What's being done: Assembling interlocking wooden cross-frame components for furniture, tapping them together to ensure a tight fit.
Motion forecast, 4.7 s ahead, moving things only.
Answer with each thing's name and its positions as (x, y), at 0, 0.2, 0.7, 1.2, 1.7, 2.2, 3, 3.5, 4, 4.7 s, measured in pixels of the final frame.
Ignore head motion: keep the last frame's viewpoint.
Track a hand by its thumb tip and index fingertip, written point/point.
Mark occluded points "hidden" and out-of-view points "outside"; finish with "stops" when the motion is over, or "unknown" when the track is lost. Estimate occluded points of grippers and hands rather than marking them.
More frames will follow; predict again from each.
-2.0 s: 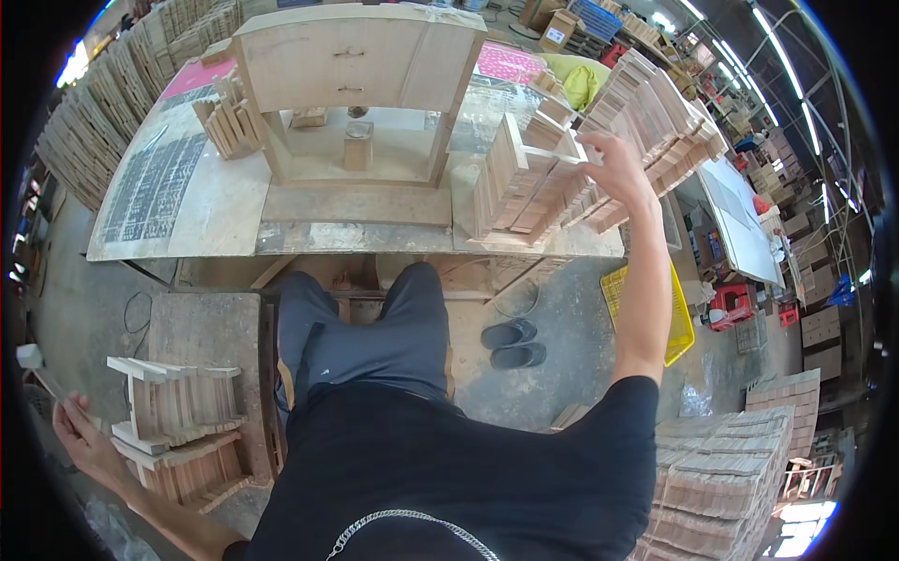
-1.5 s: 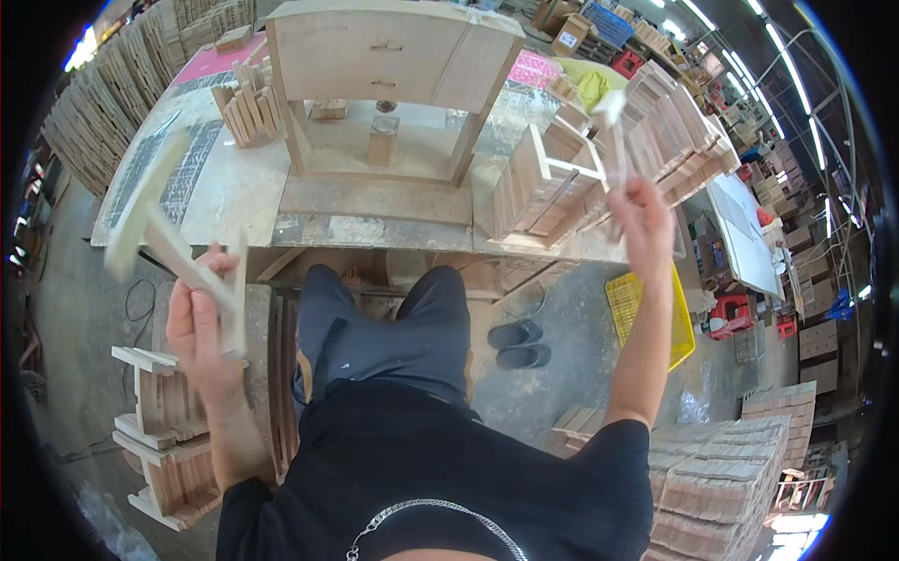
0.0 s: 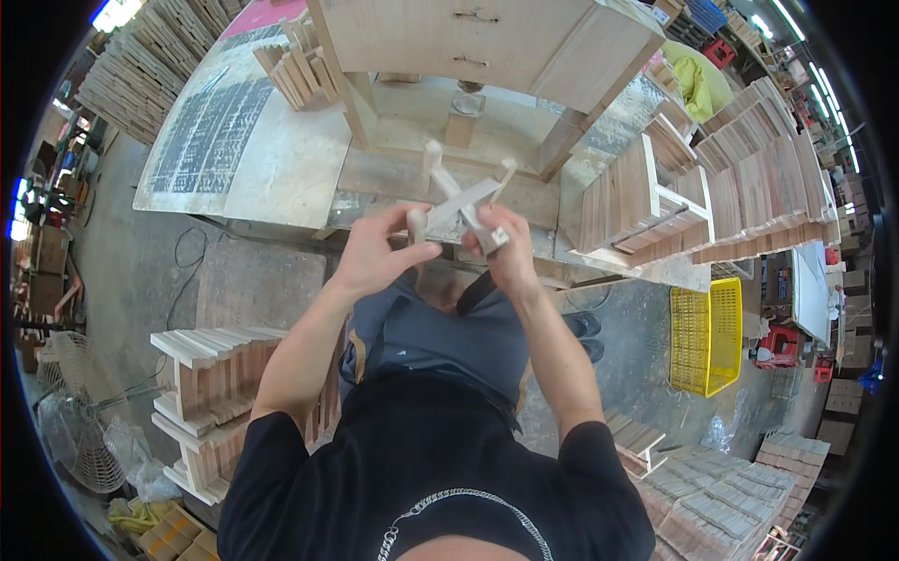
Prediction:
H-shaped wooden frame: (461, 202) (465, 144) (474, 114) (471, 111) (475, 108) (433, 178) (263, 182) (275, 171) stops
H-shaped wooden frame: (462, 203) (464, 144) (484, 115) (479, 115) (483, 113) (432, 178) (263, 182) (275, 171) stops
H-shaped wooden frame: (178, 384) (178, 384) (178, 384) (178, 384) (178, 384) (178, 384) (178, 384) (182, 396) (149, 352) (462, 284)
H-shaped wooden frame: (680, 198) (680, 198) (680, 198) (680, 198) (680, 198) (680, 198) (680, 198) (689, 172) (667, 292) (454, 268)
left hand: (424, 224)/(427, 210) (434, 172)/(425, 167) (453, 122)/(439, 123) (447, 120)/(429, 121) (448, 119)/(435, 119) (388, 200)/(378, 198) (259, 206)/(283, 216) (205, 362)/(191, 380) (159, 367)/(152, 358) (444, 305)/(438, 272)
right hand: (483, 213)/(471, 224) (498, 151)/(475, 167) (527, 124)/(512, 140) (585, 311)/(568, 317) (579, 303)/(561, 306) (517, 292)/(520, 292) (705, 213)/(710, 188) (718, 203)/(721, 193) (691, 267)/(700, 240) (480, 306)/(476, 283)

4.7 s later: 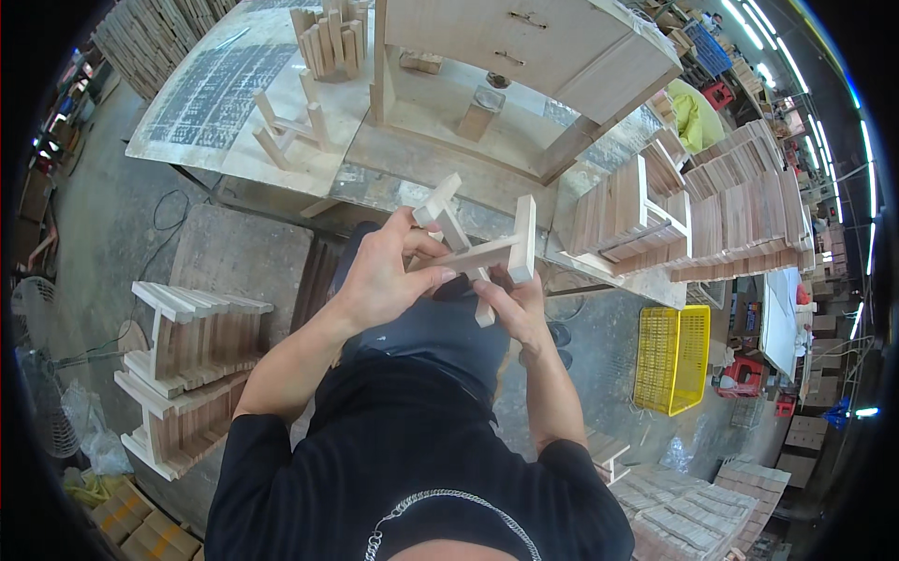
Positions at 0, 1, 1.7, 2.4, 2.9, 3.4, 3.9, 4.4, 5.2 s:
H-shaped wooden frame: (473, 257) (460, 185) (483, 107) (477, 104) (346, 150) (297, 117) (313, 123) (304, 118) (304, 118)
H-shaped wooden frame: (461, 245) (461, 184) (494, 112) (485, 108) (350, 151) (297, 117) (313, 123) (304, 118) (304, 118)
stack of H-shaped wooden frames: (197, 341) (197, 341) (197, 341) (197, 341) (197, 341) (197, 341) (197, 341) (197, 341) (224, 358)
H-shaped wooden frame: (156, 337) (156, 337) (156, 337) (156, 337) (156, 337) (156, 337) (156, 337) (156, 337) (208, 361)
left hand: (450, 278)/(447, 247) (435, 196)/(434, 186) (461, 117)/(451, 113) (451, 116)/(438, 110) (315, 152)/(328, 164) (308, 165)/(266, 143) (312, 146)/(288, 135) (307, 207)/(281, 194) (280, 350)/(274, 353)
right hand: (478, 288)/(476, 266) (478, 209)/(473, 214) (534, 168)/(521, 178) (530, 293)/(524, 295) (436, 179)/(415, 151) (335, 92)/(341, 91) (335, 141)/(352, 119) (351, 146)/(368, 117) (281, 324)/(272, 308)

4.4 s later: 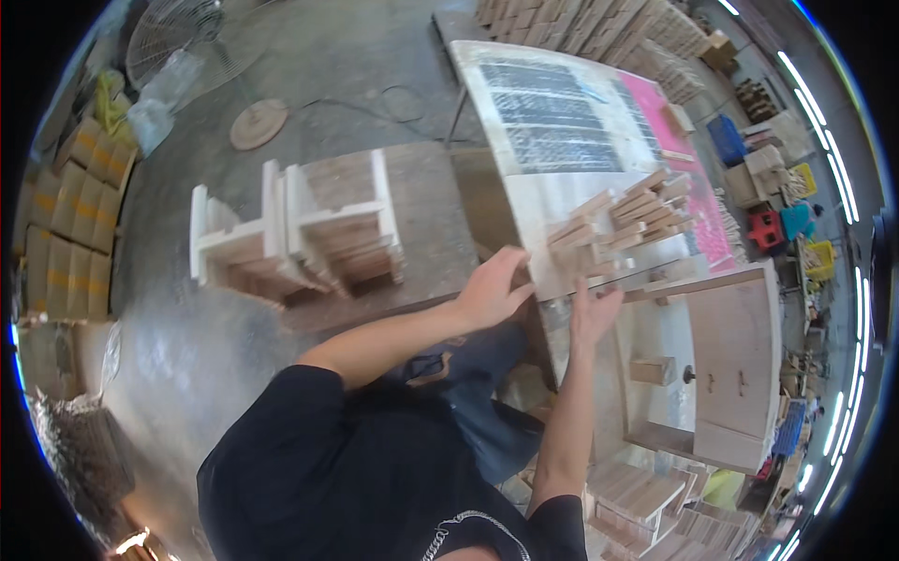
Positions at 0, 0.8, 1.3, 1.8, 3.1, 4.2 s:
stack of H-shaped wooden frames: (348, 236) (322, 263) (415, 240) (437, 225) (444, 215) (444, 215)
H-shaped wooden frame: (340, 213) (313, 249) (418, 220) (442, 200) (625, 394) (649, 474)
H-shaped wooden frame: (658, 516) (658, 516) (658, 516) (658, 516) (684, 506) (572, 425)
left hand: (521, 287)/(517, 256) (355, 303)/(347, 296) (408, 298)/(399, 285) (405, 295)/(406, 281) (591, 414)/(610, 409) (575, 424)/(569, 426)
right hand: (576, 282)/(603, 278) (376, 289)/(383, 272) (440, 273)/(444, 261) (455, 294)/(468, 278) (654, 530)/(660, 529) (568, 446)/(568, 437)

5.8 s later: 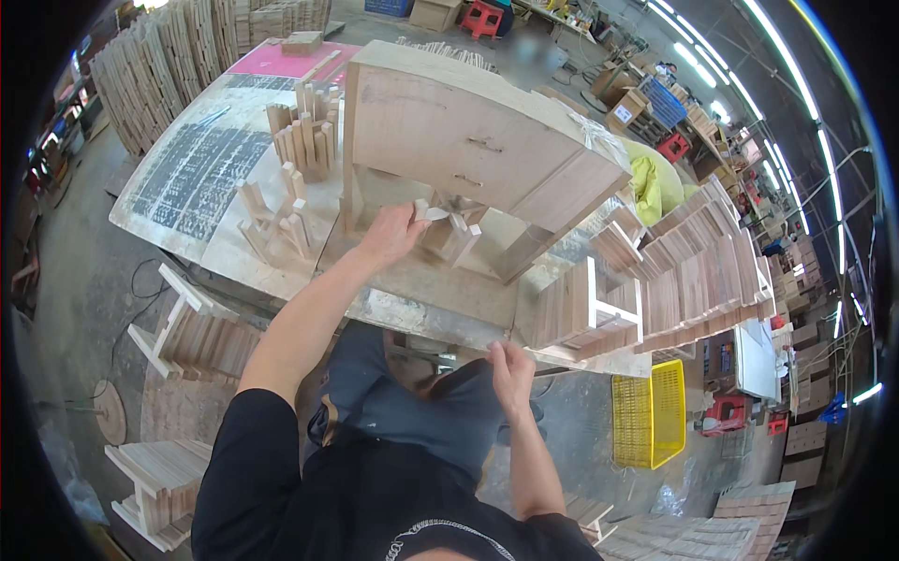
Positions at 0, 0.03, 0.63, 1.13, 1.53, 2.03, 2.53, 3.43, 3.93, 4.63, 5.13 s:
H-shaped wooden frame: (447, 215) (446, 215) (434, 260) (278, 185) (286, 210) (286, 218) (265, 215) stops
H-shaped wooden frame: (458, 222) (456, 222) (432, 260) (276, 185) (285, 210) (285, 218) (265, 215) stops
H-shaped wooden frame: (169, 324) (169, 324) (169, 324) (169, 324) (169, 324) (169, 324) (169, 324) (156, 326) (410, 395) (422, 362) (416, 332)
H-shaped wooden frame: (615, 311) (615, 311) (615, 311) (615, 311) (615, 311) (615, 311) (615, 311) (628, 296) (402, 340) (409, 347) (416, 331)
left hand: (424, 223)/(412, 219) (425, 222)/(412, 218) (392, 270)/(380, 266) (247, 252)/(240, 244) (301, 251)/(256, 229) (287, 248)/(256, 233) (261, 246)/(246, 231) (150, 335)/(149, 337) (391, 410)/(391, 389) (407, 384)/(400, 370) (412, 340)/(414, 331)
right hand: (498, 345)/(492, 351) (496, 346)/(491, 351) (488, 339)/(491, 316) (313, 175)/(326, 161) (305, 180)/(323, 175) (308, 195)/(316, 179) (484, 335)/(486, 311) (629, 342)/(639, 333) (428, 385)/(433, 362) (434, 387)/(427, 370) (438, 355)/(432, 353)

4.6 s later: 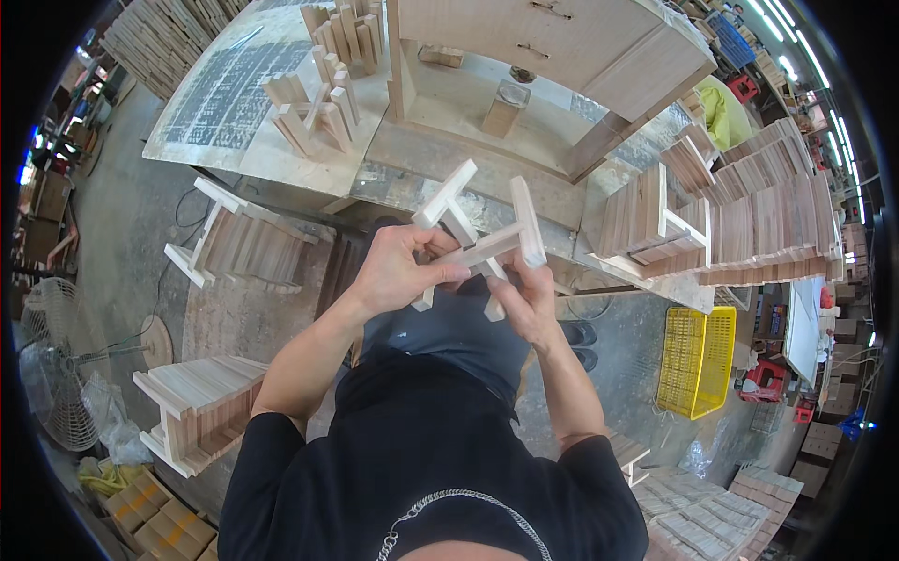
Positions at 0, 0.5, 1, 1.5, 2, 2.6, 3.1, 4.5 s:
H-shaped wooden frame: (480, 251) (476, 219) (501, 116) (510, 97) (504, 99) (505, 106) (354, 142) (329, 105)
H-shaped wooden frame: (466, 236) (476, 219) (504, 117) (521, 106) (519, 107) (508, 109) (369, 142) (327, 105)
left hand: (461, 277)/(454, 262) (470, 228)/(473, 221) (469, 149)/(461, 137) (480, 114)/(470, 106) (476, 110)/(463, 104) (467, 119)/(460, 112) (319, 159)/(331, 171) (341, 139)/(302, 126)
right hand: (492, 284)/(485, 263) (498, 248)/(492, 246) (532, 131)/(518, 142) (566, 161)/(553, 170) (590, 287)/(581, 291) (565, 289)/(564, 292) (464, 194)/(451, 173) (401, 134)/(409, 98)

